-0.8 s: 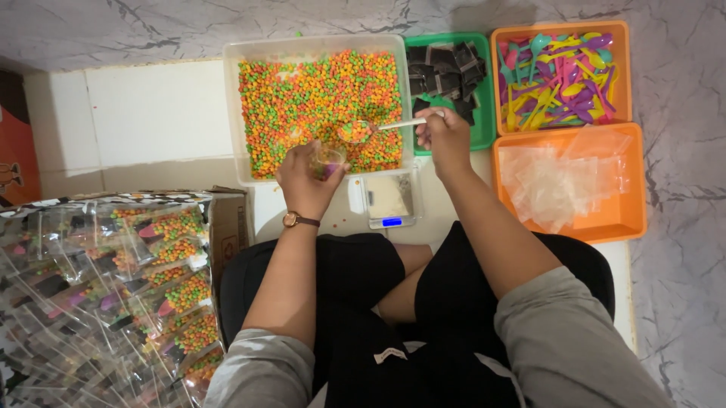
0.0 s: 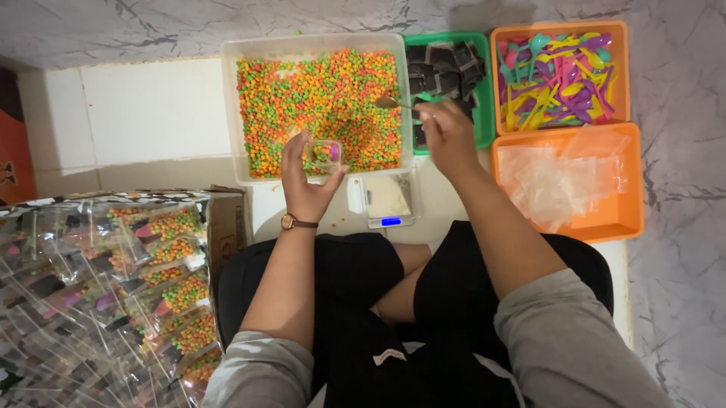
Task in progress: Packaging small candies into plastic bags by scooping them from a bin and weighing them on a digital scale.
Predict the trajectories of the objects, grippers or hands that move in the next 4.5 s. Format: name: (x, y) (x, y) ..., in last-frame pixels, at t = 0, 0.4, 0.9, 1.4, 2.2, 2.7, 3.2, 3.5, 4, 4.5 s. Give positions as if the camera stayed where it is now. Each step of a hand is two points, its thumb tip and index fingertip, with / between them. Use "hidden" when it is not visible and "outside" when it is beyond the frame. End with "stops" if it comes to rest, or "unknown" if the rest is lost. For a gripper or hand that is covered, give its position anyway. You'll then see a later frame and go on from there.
metal spoon: (411, 108) (405, 137) (402, 135) (374, 114) (380, 139) (371, 150) stops
small clear plastic candy bag: (324, 154) (320, 153) (333, 156) (325, 155) (357, 175) (387, 201) (405, 195) stops
left hand: (347, 166)/(306, 132) (345, 165)/(294, 130) (348, 173)/(317, 137) (343, 163)/(306, 133) (373, 192)/(351, 151) (399, 239)/(361, 162) (347, 225)/(315, 186) (338, 214)/(310, 182) (335, 209)/(309, 179) (344, 214)/(317, 180)
right hand: (424, 113)/(417, 106) (424, 127)/(419, 128) (430, 127)/(422, 125) (417, 112)/(405, 109) (381, 160)/(382, 154) (403, 180)/(404, 170) (422, 181)/(428, 175) (437, 173)/(442, 168) (452, 161)/(456, 164) (428, 182)/(436, 179)

